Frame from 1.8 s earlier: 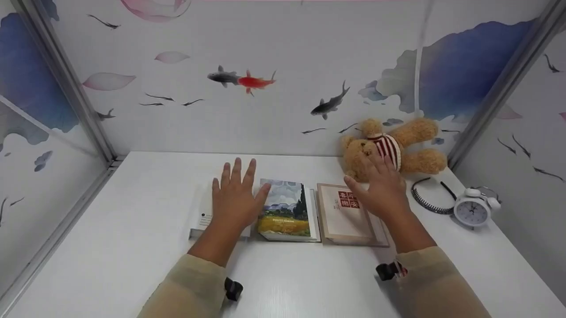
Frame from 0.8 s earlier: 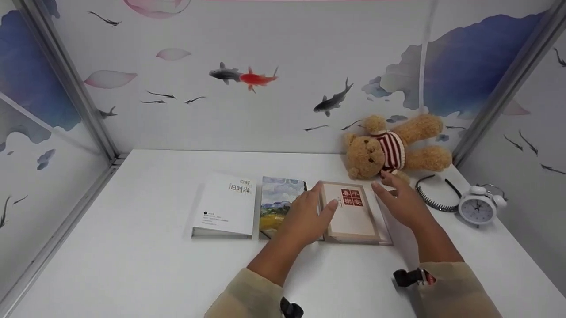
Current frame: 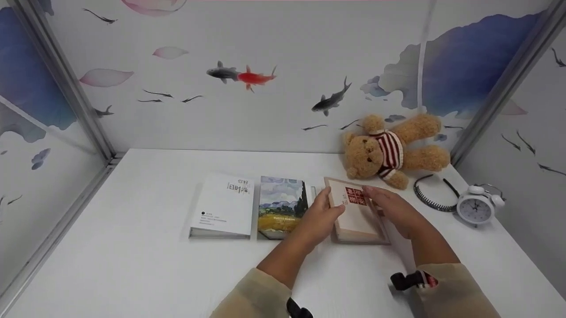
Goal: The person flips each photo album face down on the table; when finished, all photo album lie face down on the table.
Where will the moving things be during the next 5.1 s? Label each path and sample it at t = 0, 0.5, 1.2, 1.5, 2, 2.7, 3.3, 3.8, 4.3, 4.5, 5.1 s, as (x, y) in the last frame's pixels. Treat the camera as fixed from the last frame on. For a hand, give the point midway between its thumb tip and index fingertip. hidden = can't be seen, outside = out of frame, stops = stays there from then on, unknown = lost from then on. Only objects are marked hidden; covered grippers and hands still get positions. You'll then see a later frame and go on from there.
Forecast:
left hand: (340, 194) (344, 192) (340, 191) (346, 198) (343, 206) (341, 205) (339, 199) (288, 179) (257, 177) (259, 179) (265, 186)
right hand: (367, 187) (356, 185) (362, 181) (367, 180) (378, 179) (377, 193) (374, 189) (326, 177) (313, 180) (314, 184) (308, 191)

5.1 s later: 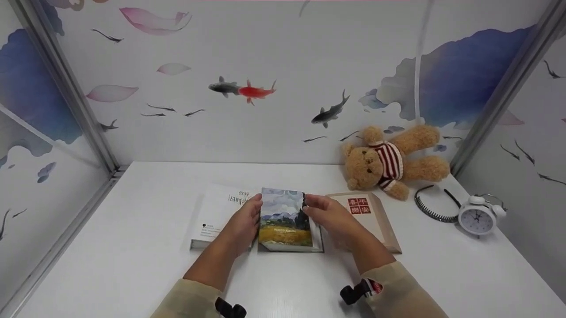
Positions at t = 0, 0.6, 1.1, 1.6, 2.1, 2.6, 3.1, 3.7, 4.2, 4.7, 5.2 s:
landscape painting photo album: (287, 220) (287, 213) (287, 212) (288, 209) (292, 211) (296, 212) (297, 212) (294, 215) stops
left hand: (265, 198) (268, 192) (271, 192) (283, 194) (283, 203) (282, 209) (281, 211) (278, 207) (269, 197) (218, 183) (206, 201)
right hand: (308, 203) (304, 201) (299, 198) (301, 187) (304, 193) (309, 192) (313, 195) (312, 198) (311, 196) (272, 192) (244, 196)

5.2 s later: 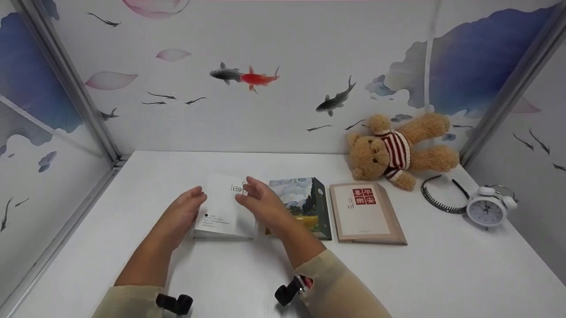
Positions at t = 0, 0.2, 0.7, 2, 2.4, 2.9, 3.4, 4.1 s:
white photo album: (226, 207) (226, 207) (227, 206) (227, 197) (231, 197) (236, 198) (232, 201) (225, 205)
left hand: (208, 191) (212, 198) (212, 201) (227, 183) (229, 186) (231, 200) (225, 204) (214, 205)
right hand: (246, 186) (245, 192) (243, 199) (240, 187) (246, 184) (250, 185) (247, 190) (248, 196)

